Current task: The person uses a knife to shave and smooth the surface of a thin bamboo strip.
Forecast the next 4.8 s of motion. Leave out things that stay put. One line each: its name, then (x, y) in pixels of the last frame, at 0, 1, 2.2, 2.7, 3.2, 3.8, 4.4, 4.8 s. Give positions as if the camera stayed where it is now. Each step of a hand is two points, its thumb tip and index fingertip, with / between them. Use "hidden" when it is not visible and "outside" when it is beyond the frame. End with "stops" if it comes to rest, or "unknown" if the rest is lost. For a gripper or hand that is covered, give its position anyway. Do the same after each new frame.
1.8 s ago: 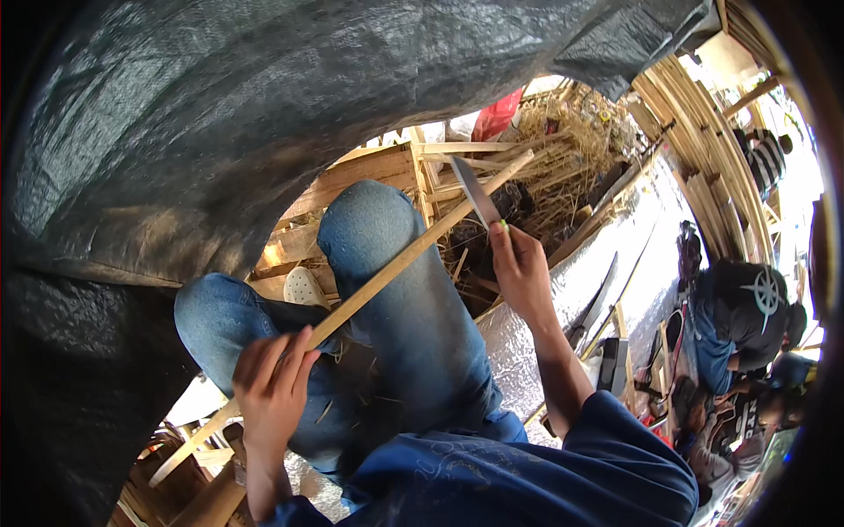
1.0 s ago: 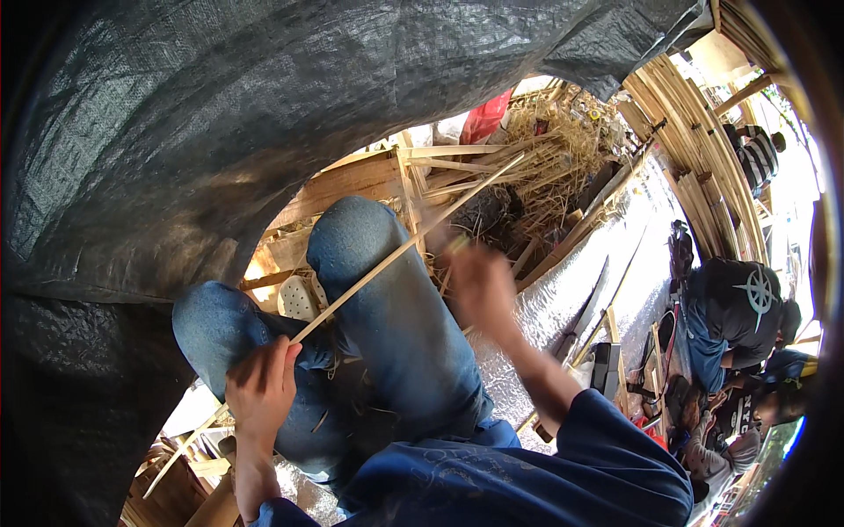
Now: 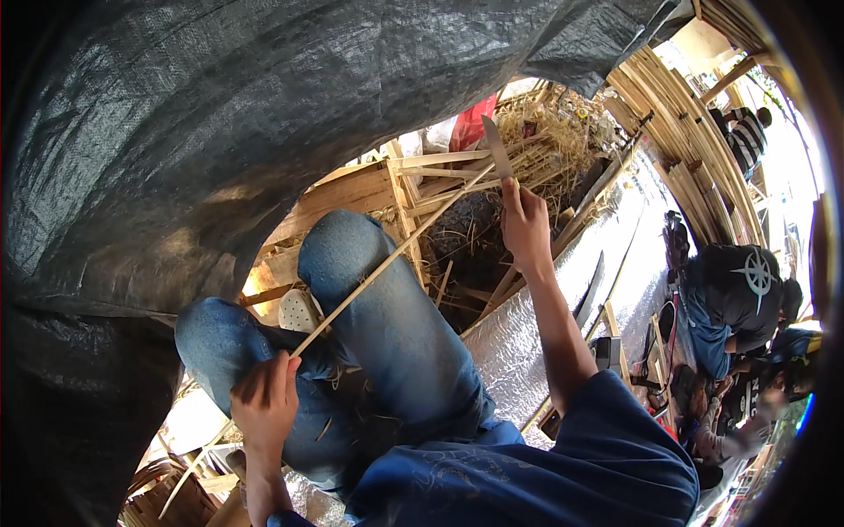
long thin bamboo strip: (338, 311) (388, 354) (365, 353) (360, 357) (352, 358) (320, 358) (332, 329) (331, 326)
knife with green handle: (506, 175) (541, 217) (465, 286) (483, 253) (524, 206) (511, 189) (508, 180) (497, 176)
left hand: (294, 359)/(282, 354) (345, 407)/(333, 403) (326, 400)/(316, 395) (324, 400)/(317, 395) (321, 396)/(309, 392) (275, 405)/(262, 395) (316, 350)/(303, 346) (317, 349)/(302, 347)
right hand: (500, 188)/(495, 217) (549, 223)/(542, 249) (473, 285)/(476, 312) (488, 256)/(480, 281) (509, 220)/(504, 250) (514, 190)/(507, 221) (489, 203)/(481, 219) (482, 194)/(478, 223)

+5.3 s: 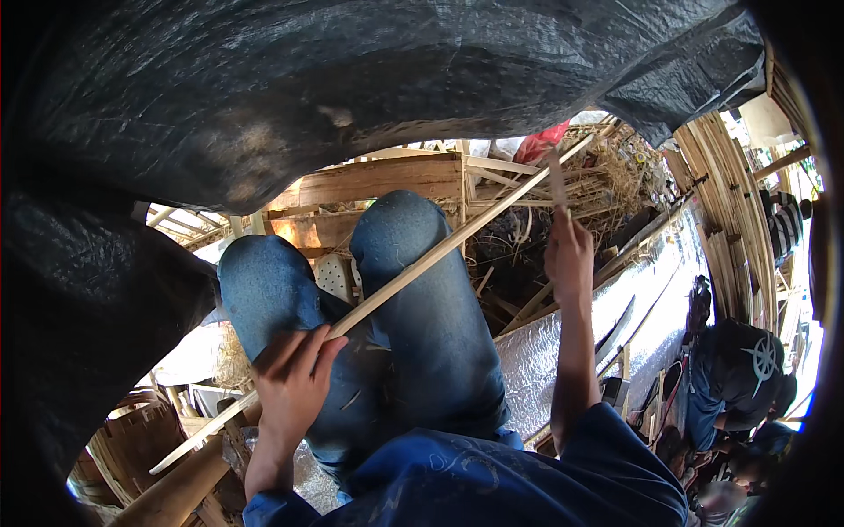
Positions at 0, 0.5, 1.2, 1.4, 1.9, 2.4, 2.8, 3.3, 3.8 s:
long thin bamboo strip: (374, 300) (397, 292) (381, 304) (387, 303) (397, 310) (396, 338) (399, 345) (387, 340) (313, 350)
knife with green handle: (561, 203) (448, 279) (545, 228) (523, 249) (491, 264) (462, 304) (466, 315) (458, 319) (538, 243)
left hand: (344, 340)/(329, 328) (379, 314)/(369, 304) (374, 315)/(362, 311) (371, 321)/(357, 315) (381, 326)/(367, 320) (388, 349)/(372, 346) (390, 358)/(374, 355) (385, 347)/(369, 346) (328, 354)/(315, 350)
right hand: (555, 212)/(545, 242) (493, 246)/(486, 270) (529, 244)/(525, 259) (521, 250)/(512, 276) (540, 239)/(528, 251) (480, 307)/(480, 338) (482, 318)/(493, 343) (469, 309)/(480, 346) (522, 262)/(519, 273)

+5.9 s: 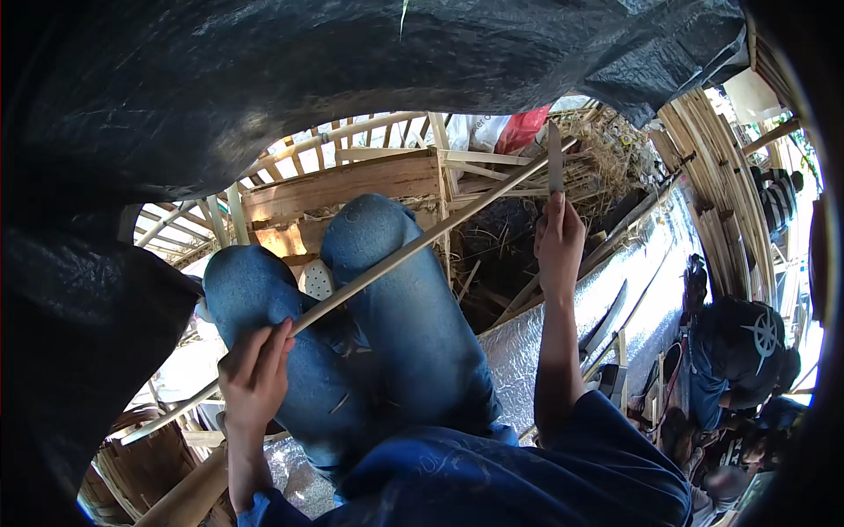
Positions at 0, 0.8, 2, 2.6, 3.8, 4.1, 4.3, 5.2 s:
long thin bamboo strip: (346, 292) (341, 284) (340, 309) (358, 292) (368, 281) (366, 270) (356, 271) (355, 255)
knife with green handle: (557, 188) (457, 239) (476, 236) (520, 212) (475, 245) (491, 210) (560, 165) (565, 135)
left hand: (291, 338)/(289, 320) (290, 328)/(284, 315) (304, 336)/(294, 331) (301, 334)/(294, 334) (304, 324)/(297, 322) (312, 313)/(304, 304) (310, 307)/(302, 297) (298, 303)/(291, 290)
right hand: (550, 195)/(532, 217) (475, 238)/(478, 258) (494, 230)/(488, 252) (526, 218)/(512, 243) (507, 225)/(496, 250) (525, 201)/(512, 231) (555, 174)/(541, 203) (564, 136)/(552, 171)

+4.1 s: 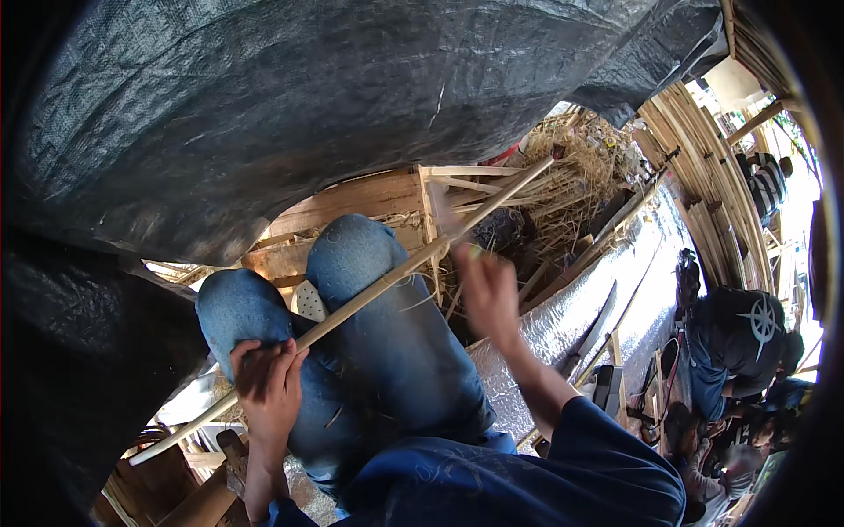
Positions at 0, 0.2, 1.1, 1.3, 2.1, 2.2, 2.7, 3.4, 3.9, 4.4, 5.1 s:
long thin bamboo strip: (346, 311) (337, 312) (334, 299) (342, 286) (328, 297) (317, 306) (344, 284) (342, 287) (338, 282) (353, 273) (348, 275)
knife with green handle: (462, 244) (529, 193) (534, 160) (449, 242) (490, 185) (512, 185) (489, 225) (484, 213) (492, 212) (407, 284) (418, 262)
left hand: (301, 351)/(293, 345) (299, 346)/(291, 339) (288, 344)/(280, 334) (309, 314)/(305, 298) (325, 313)/(323, 292) (303, 326)/(299, 300) (351, 291)/(337, 275) (359, 286)/(344, 276) (357, 287)/(339, 281) (362, 276)/(341, 293) (364, 278)/(347, 288)
right hand: (494, 234)/(484, 261) (523, 203)/(512, 231) (532, 162)/(523, 197) (460, 234)/(458, 262) (485, 197)/(483, 222) (510, 188)/(510, 212) (498, 223)/(492, 248) (466, 227)/(458, 250) (493, 223)/(483, 237) (422, 290)/(432, 291) (429, 272)/(441, 273)

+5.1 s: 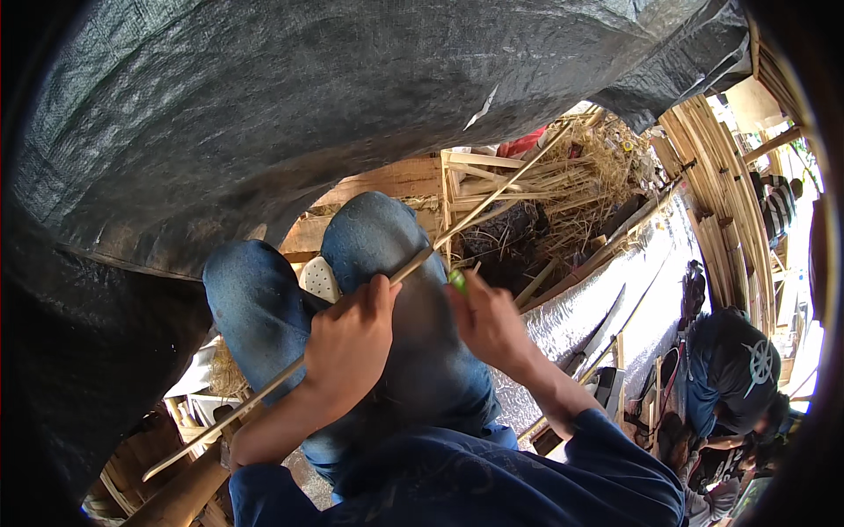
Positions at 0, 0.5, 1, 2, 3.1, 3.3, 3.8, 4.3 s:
long thin bamboo strip: (382, 287) (384, 290) (388, 294) (382, 301) (375, 288) (375, 286) (367, 278) (353, 283)
knife with green handle: (452, 274) (532, 239) (468, 273) (530, 243) (524, 228) (527, 227) (558, 199) (446, 259)
left hand: (399, 292)/(380, 302) (399, 300)/(383, 299) (396, 301)/(383, 281) (367, 320)/(352, 309) (321, 325)/(306, 318) (321, 329)/(309, 321) (263, 354)/(250, 351) (222, 375)/(214, 368)
right hand: (464, 286)/(475, 287) (517, 256)/(509, 274) (474, 279)/(460, 307) (534, 247)/(521, 269) (523, 230)/(506, 261) (528, 231)/(511, 256) (555, 203)/(539, 230) (471, 251)/(467, 268)

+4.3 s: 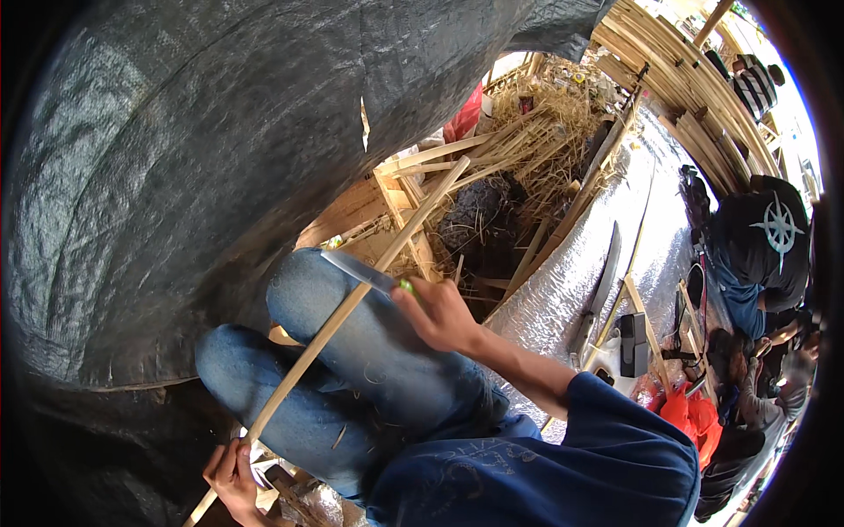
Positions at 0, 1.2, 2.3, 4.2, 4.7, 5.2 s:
long thin bamboo strip: (327, 332) (339, 337) (234, 333) (285, 61) (209, 68) (232, 55)
knife with green handle: (393, 286) (397, 292) (478, 245) (335, 91) (368, 118) (337, 128)
left hand: (242, 445)/(236, 441) (278, 423)/(265, 417) (356, 322)/(351, 306) (310, 183)/(317, 180) (249, 196)/(254, 189) (229, 250)/(232, 241)
right hand: (412, 270)/(420, 285) (423, 261)/(429, 271) (473, 265)/(471, 256) (299, 107)/(306, 127) (376, 102)/(361, 143) (338, 114)/(330, 154)

